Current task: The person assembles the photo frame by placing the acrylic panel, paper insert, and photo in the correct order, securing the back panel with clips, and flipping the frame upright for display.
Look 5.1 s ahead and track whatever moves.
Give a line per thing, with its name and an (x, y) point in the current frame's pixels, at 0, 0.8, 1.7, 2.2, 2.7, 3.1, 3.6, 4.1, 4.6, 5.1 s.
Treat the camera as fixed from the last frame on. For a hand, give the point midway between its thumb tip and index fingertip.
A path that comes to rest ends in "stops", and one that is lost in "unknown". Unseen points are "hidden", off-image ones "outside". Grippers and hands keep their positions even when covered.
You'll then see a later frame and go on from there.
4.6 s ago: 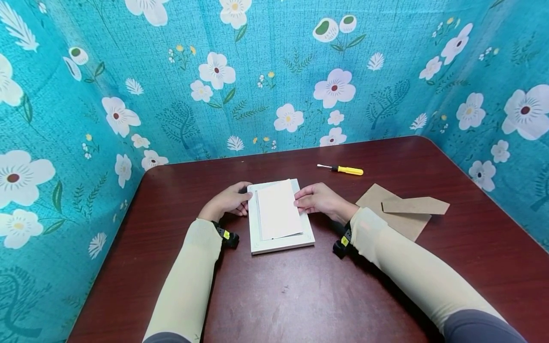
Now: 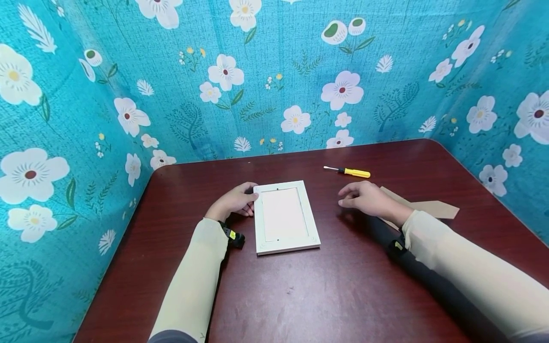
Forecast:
brown back panel with stand: (405, 207) (405, 207) (405, 207) (405, 207) (405, 207) (405, 207) (401, 224) (403, 223) (402, 219) (403, 217)
right hand: (344, 200) (361, 204) (378, 209) (389, 205) (398, 204) (403, 204) (413, 211) (418, 214) (418, 211) (418, 209)

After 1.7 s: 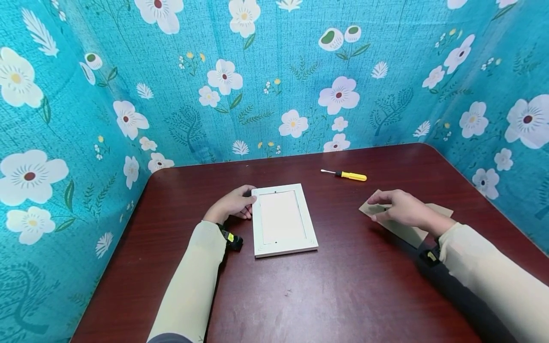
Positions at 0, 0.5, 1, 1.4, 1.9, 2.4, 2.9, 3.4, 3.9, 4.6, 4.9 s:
brown back panel with stand: (397, 222) (397, 222) (397, 222) (397, 222) (396, 221) (397, 219) (397, 215) (397, 213) (396, 209) (393, 210) (391, 212)
right hand: (374, 211) (385, 207) (393, 206) (399, 206) (408, 213) (414, 216) (413, 213) (413, 211) (408, 200) stops

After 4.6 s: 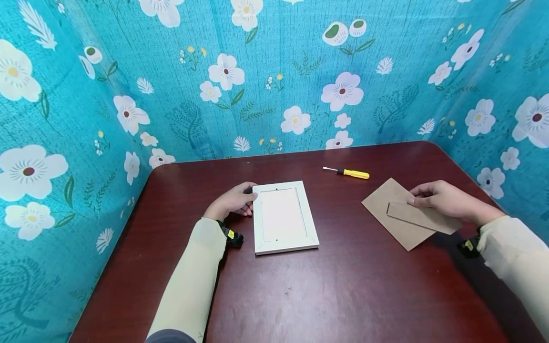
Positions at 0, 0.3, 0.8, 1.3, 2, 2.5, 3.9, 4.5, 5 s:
brown back panel with stand: (401, 213) (398, 215) (396, 215) (387, 210) (380, 205) (376, 203) (360, 196) (349, 196) (335, 193)
right hand: (414, 200) (412, 202) (414, 202) (409, 200) (403, 199) (399, 198) (382, 191) (371, 190) (358, 188)

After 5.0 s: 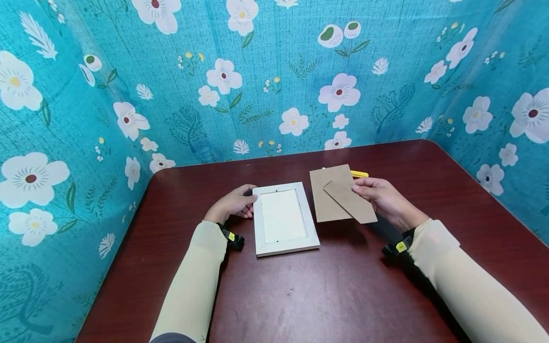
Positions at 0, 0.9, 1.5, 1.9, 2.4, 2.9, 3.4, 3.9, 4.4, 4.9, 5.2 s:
brown back panel with stand: (334, 193) (319, 194) (309, 198) (303, 201) (297, 200) (293, 203) (286, 206) (283, 209) stops
right hand: (356, 187) (341, 188) (331, 192) (324, 194) (318, 194) (313, 196) (305, 199) (302, 202) stops

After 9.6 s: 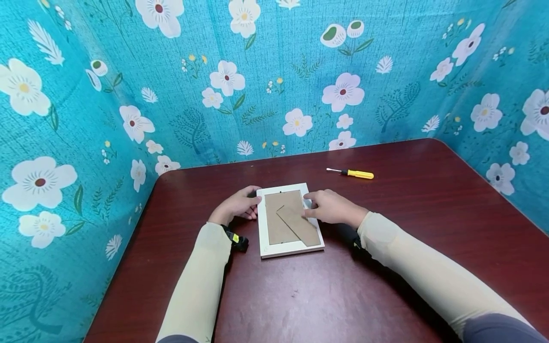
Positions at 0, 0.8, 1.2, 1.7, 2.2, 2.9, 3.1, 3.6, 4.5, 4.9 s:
right hand: (307, 206) (328, 197) (334, 190) (341, 180) (344, 173) (349, 173) (350, 175) (350, 173) (346, 171) (343, 171)

